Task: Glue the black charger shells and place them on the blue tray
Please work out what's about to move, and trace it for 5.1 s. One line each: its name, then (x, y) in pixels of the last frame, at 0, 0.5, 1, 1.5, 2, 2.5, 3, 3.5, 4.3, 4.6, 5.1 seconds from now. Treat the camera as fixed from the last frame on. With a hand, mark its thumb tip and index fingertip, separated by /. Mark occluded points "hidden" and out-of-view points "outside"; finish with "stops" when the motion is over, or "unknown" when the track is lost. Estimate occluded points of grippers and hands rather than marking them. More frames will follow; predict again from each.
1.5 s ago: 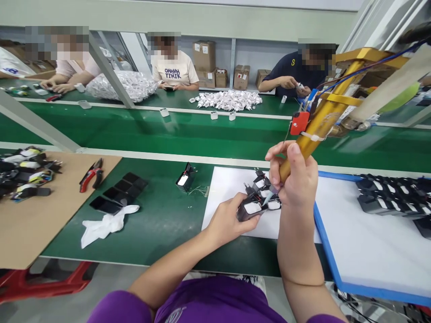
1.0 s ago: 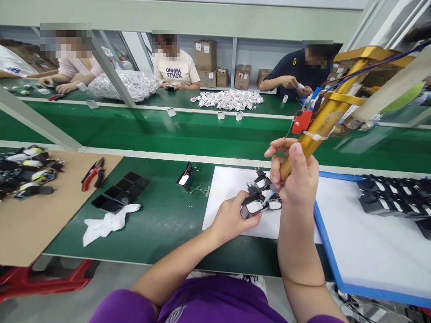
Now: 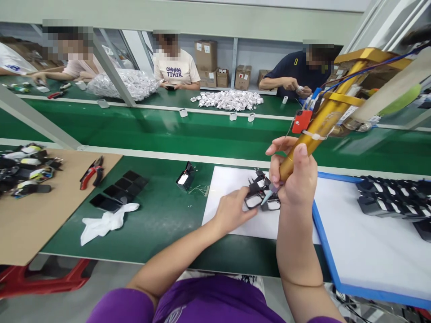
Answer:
black charger shell: (253, 200) (231, 197) (232, 198) (271, 225) (275, 222) stops
black charger shell: (185, 177) (185, 177) (185, 177) (185, 177) (185, 177) (183, 180) (211, 188) (252, 205) (260, 206) (268, 207) (266, 206)
left hand: (254, 208)/(252, 194) (233, 206)/(232, 193) (236, 207)/(232, 192) (270, 232)/(270, 216) (267, 228)/(265, 208) (189, 186)/(184, 168) (217, 195)/(214, 186) (258, 214)/(253, 201) (263, 216)/(259, 202) (273, 216)/(266, 203) (267, 214)/(263, 198)
right hand: (299, 143)/(276, 144) (299, 138)/(280, 142) (298, 137)/(284, 141) (302, 137)/(285, 141) (294, 143)/(283, 147) (292, 143)/(283, 147) (290, 144)/(278, 145) (292, 142)/(277, 146) (297, 142)/(274, 146) (296, 144)/(277, 159) (300, 143)/(274, 145)

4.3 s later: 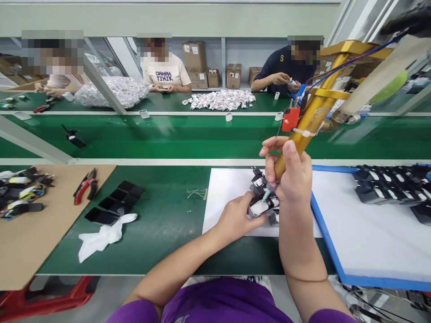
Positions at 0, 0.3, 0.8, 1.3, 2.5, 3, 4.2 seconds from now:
gold glue dispenser: (310, 124) (310, 125) (310, 124) (308, 123) (313, 120) (310, 121) (296, 149)
black charger shell: (259, 206) (267, 207) (265, 205) (230, 199) (227, 193) (245, 173) (246, 178)
left hand: (263, 215)/(258, 202) (272, 215)/(264, 202) (267, 213)/(261, 197) (231, 206)/(233, 193) (229, 202)/(227, 190) (247, 180)/(246, 170) (225, 200)/(226, 187)
right hand: (288, 140)/(267, 146) (288, 142)/(271, 158) (292, 141)/(267, 145) (289, 138)/(270, 141) (289, 135)/(277, 138) (288, 136)/(275, 137) (274, 150)/(276, 146)

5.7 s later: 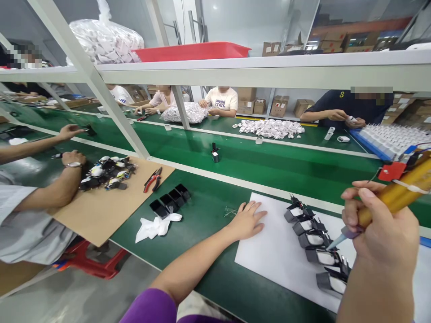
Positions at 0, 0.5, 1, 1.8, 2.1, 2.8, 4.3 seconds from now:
gold glue dispenser: (407, 188) (411, 180) (405, 178) (417, 180) (419, 181) outside outside
black charger shell: (215, 153) (215, 153) (233, 153) (290, 245) (285, 248) hidden (386, 283)
left hand: (263, 226)/(267, 214) (249, 199)/(250, 188) (235, 157)/(231, 152) (269, 267)/(288, 248) (264, 258)/(277, 237) (306, 267)/(300, 243) (319, 268)/(308, 250)
right hand: (355, 191)/(359, 188) (356, 188)/(355, 186) (358, 185)/(350, 182) (361, 188)/(360, 187) (362, 188)/(360, 186) (370, 195)/(354, 196) (405, 205)/(353, 189)

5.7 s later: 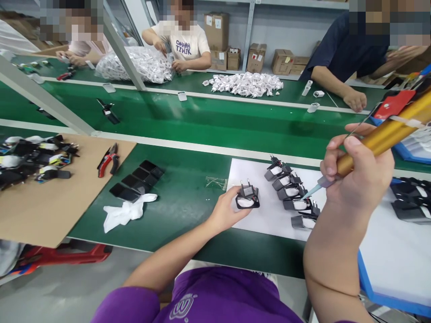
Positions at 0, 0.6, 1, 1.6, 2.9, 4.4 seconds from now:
gold glue dispenser: (397, 128) (398, 128) (398, 126) (399, 124) outside outside
black charger shell: (246, 199) (245, 197) (244, 197) (244, 197) (264, 158) (254, 165)
black charger shell: (283, 181) (283, 181) (283, 181) (283, 181) (283, 181) (279, 173)
black charger shell: (290, 192) (290, 192) (290, 192) (290, 192) (290, 192) (285, 182)
left hand: (251, 207)/(250, 191) (252, 208)/(249, 191) (251, 206)/(248, 191) (251, 205)/(248, 191) (273, 165)/(268, 155) (258, 177)/(256, 164)
right hand: (348, 142)/(351, 131) (347, 140)/(352, 133) (346, 141)/(351, 133) (347, 140)/(352, 133) (340, 210)/(386, 192) (281, 190)/(291, 167)

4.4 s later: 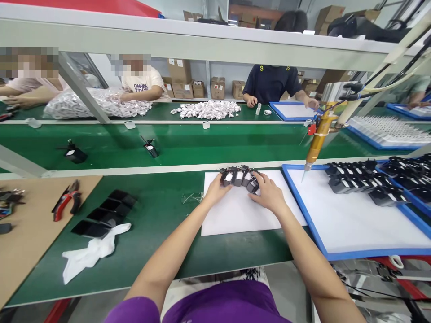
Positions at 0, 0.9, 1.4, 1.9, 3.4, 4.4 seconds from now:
black charger shell: hidden (263, 209) (274, 206) (270, 201) (376, 191) (363, 196)
black charger shell: (253, 186) (250, 205) (253, 206) (253, 209) (355, 190) hidden
black charger shell: hidden (256, 207) (264, 208) (262, 205) (366, 190) hidden
left hand: (231, 186)/(228, 176) (228, 190)/(230, 172) (246, 210)/(252, 185) (250, 215)/(254, 191) (244, 195)/(247, 185) (227, 189)/(226, 181)
right hand: (251, 193)/(254, 172) (255, 217)/(247, 197) (264, 218)/(274, 192) (253, 219)/(274, 193) (352, 190)/(380, 182) (236, 186)/(247, 164)

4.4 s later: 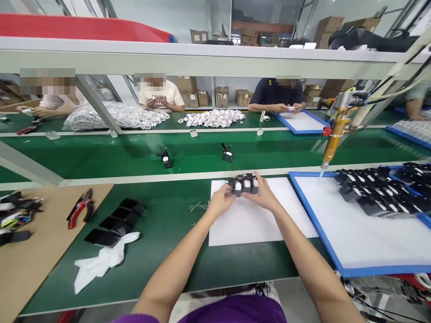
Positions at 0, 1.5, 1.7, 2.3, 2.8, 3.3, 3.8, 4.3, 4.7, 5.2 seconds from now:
gold glue dispenser: (335, 136) (335, 136) (335, 136) (335, 136) (335, 136) (335, 136) (335, 136) (335, 136) (335, 136) (316, 136)
black charger shell: (246, 184) (368, 225) (414, 222) (421, 217) hidden hidden hidden hidden hidden hidden
black charger shell: (237, 186) (358, 228) (401, 223) (406, 215) hidden hidden hidden hidden hidden hidden
black charger shell: (255, 184) (382, 224) outside outside hidden hidden hidden hidden hidden hidden
black charger shell: (228, 154) (228, 154) (228, 154) (228, 154) (228, 154) (268, 151) (231, 158) (232, 190) (236, 206) (236, 206)
black charger shell: (166, 160) (166, 160) (166, 160) (166, 160) (166, 160) (166, 160) (220, 159) (224, 195) (226, 210) (226, 208)
left hand: (234, 196)/(233, 189) (226, 189)/(228, 188) (225, 188)/(226, 188) (224, 188)/(224, 188) (225, 193)/(228, 192) (224, 197)/(229, 195) (224, 196)/(230, 195) (209, 186)/(214, 182) (212, 176)/(218, 181) (232, 221)/(218, 191)
right hand: (243, 193)/(254, 172) (359, 229)/(379, 208) (403, 220)/outside (402, 219)/outside (312, 194)/(310, 190) (264, 148)/(267, 145) (226, 160)/(230, 157) (224, 201)/(228, 187) (290, 186)/(296, 174) (301, 159)/(297, 158)

